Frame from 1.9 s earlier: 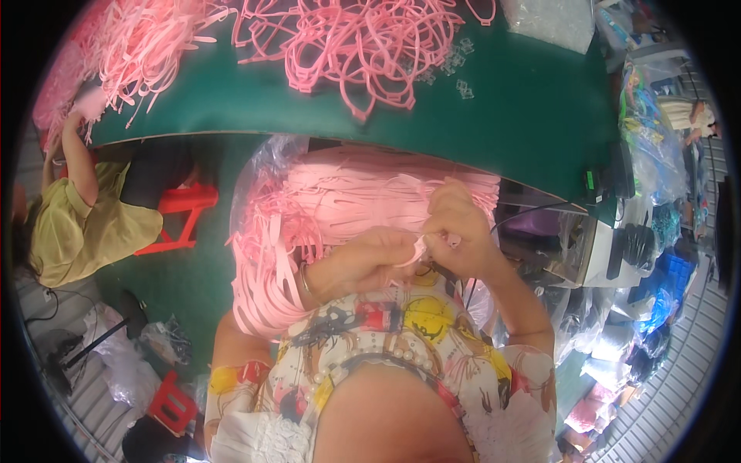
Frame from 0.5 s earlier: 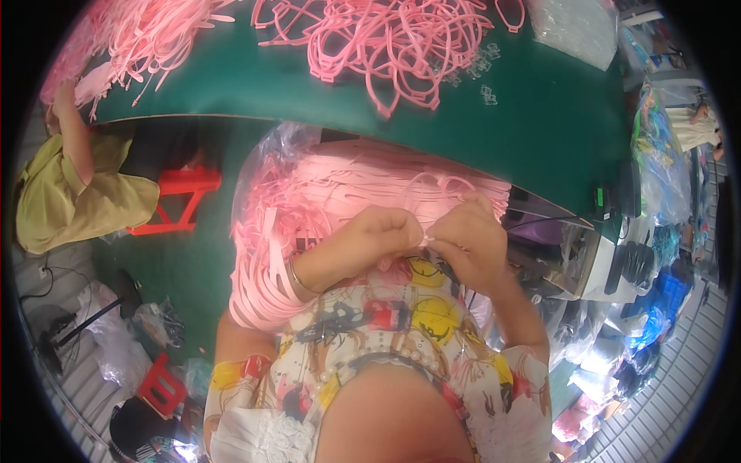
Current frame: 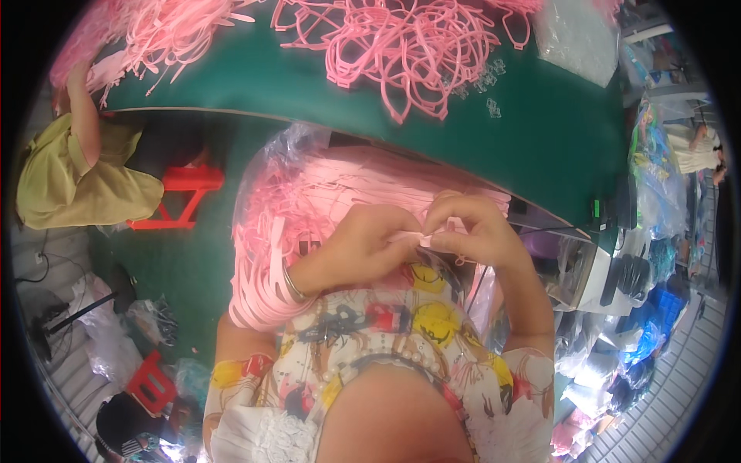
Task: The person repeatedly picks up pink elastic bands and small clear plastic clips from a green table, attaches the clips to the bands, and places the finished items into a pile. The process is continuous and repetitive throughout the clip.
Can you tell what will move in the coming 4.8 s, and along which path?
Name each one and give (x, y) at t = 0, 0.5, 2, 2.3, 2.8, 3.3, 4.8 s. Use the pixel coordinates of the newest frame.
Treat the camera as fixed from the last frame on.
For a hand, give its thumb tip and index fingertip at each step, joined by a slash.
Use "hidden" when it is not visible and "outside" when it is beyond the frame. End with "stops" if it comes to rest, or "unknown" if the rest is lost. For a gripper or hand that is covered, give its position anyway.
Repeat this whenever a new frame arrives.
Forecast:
pink elastic band: (426, 241) (327, 188) (400, 154) (446, 241) (419, 241) (425, 253) hidden
left hand: (413, 246)/(418, 234) (309, 193)/(327, 180) (446, 240)/(473, 227) (434, 257)/(447, 237) (412, 239)/(415, 234) (423, 247)/(422, 245) (387, 236)/(397, 237)
right hand: (432, 246)/(428, 232) (367, 221)/(367, 193) (460, 213)/(458, 203) (451, 236)/(445, 228) (481, 202)/(483, 197) (482, 206)/(483, 203) (417, 235)/(411, 238)

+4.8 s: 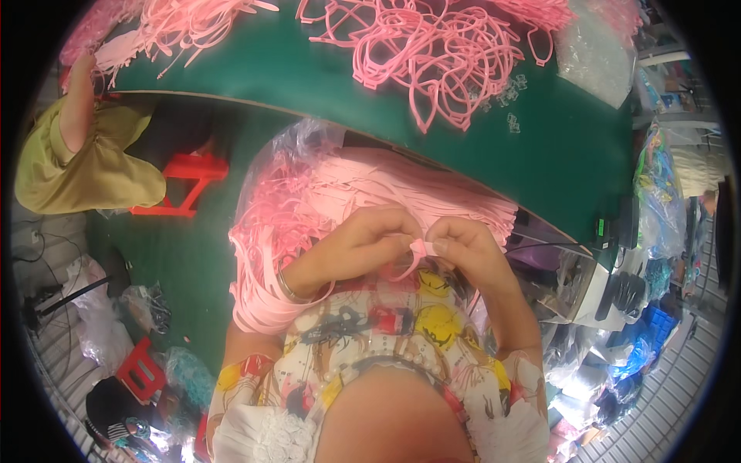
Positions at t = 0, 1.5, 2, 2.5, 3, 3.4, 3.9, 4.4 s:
pink elastic band: (417, 252) (389, 228) (394, 238) (394, 238) (401, 236) (411, 238) (416, 247) (398, 255)
left hand: (405, 244)/(413, 245) (369, 233)/(369, 238) (371, 237)/(365, 248) (369, 240)/(363, 251) (377, 240)/(373, 251) (390, 246)/(386, 257) (406, 257)/(395, 261) (399, 254)/(388, 264)
right hand: (433, 243)/(426, 246) (422, 218)/(413, 213) (432, 224)/(417, 213) (434, 220)/(424, 214) (438, 221)/(428, 216) (442, 222)/(432, 215) (508, 128)/(517, 120) (515, 130)/(514, 123)

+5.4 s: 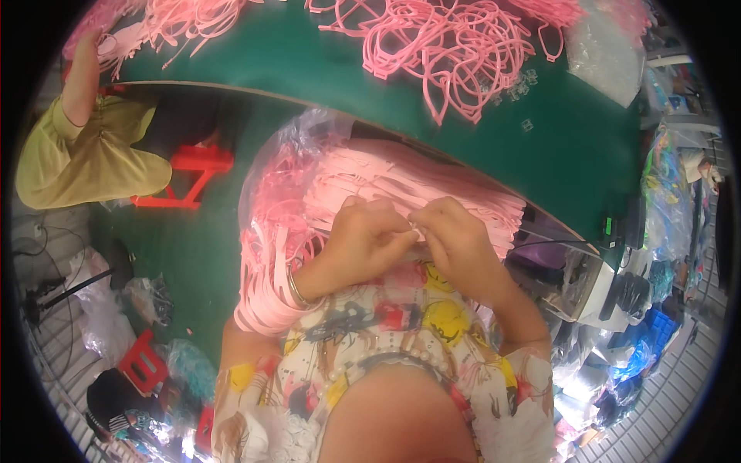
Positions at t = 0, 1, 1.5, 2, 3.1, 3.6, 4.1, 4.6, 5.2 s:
pink elastic band: (417, 233) (423, 241) (422, 244) (416, 228) (419, 218) (421, 227) (418, 236) (409, 235) (441, 212)
left hand: (408, 233)/(405, 232) (415, 241)/(414, 247) (419, 234)/(425, 231) (408, 225)/(414, 216) (422, 224)/(415, 220) (411, 234)/(406, 224) (414, 250)/(413, 240) (399, 221)/(408, 239) (370, 179)/(372, 168)
right hand: (426, 230)/(416, 218) (432, 240)/(431, 233) (430, 241)/(430, 227) (425, 233)/(423, 237) (432, 223)/(437, 216) (431, 236)/(436, 233) (419, 225)/(428, 242) (418, 227)/(418, 219) (465, 215)/(461, 202)

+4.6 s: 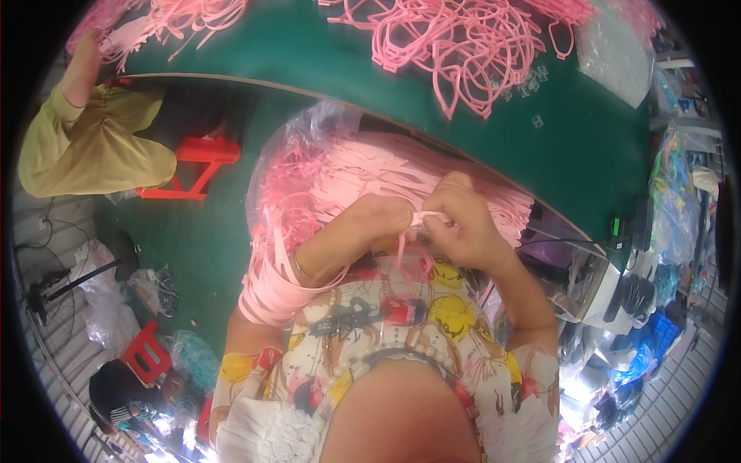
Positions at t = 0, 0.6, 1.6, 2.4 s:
pink elastic band: (417, 229) (450, 207) (437, 179) (466, 215)
left hand: (407, 215)/(416, 234) (378, 172)/(381, 161) (373, 151)/(407, 163) (436, 201)/(446, 184)
right hand: (426, 222)/(426, 213) (474, 211)/(470, 197) (489, 231)/(478, 226) (461, 235)/(481, 186)

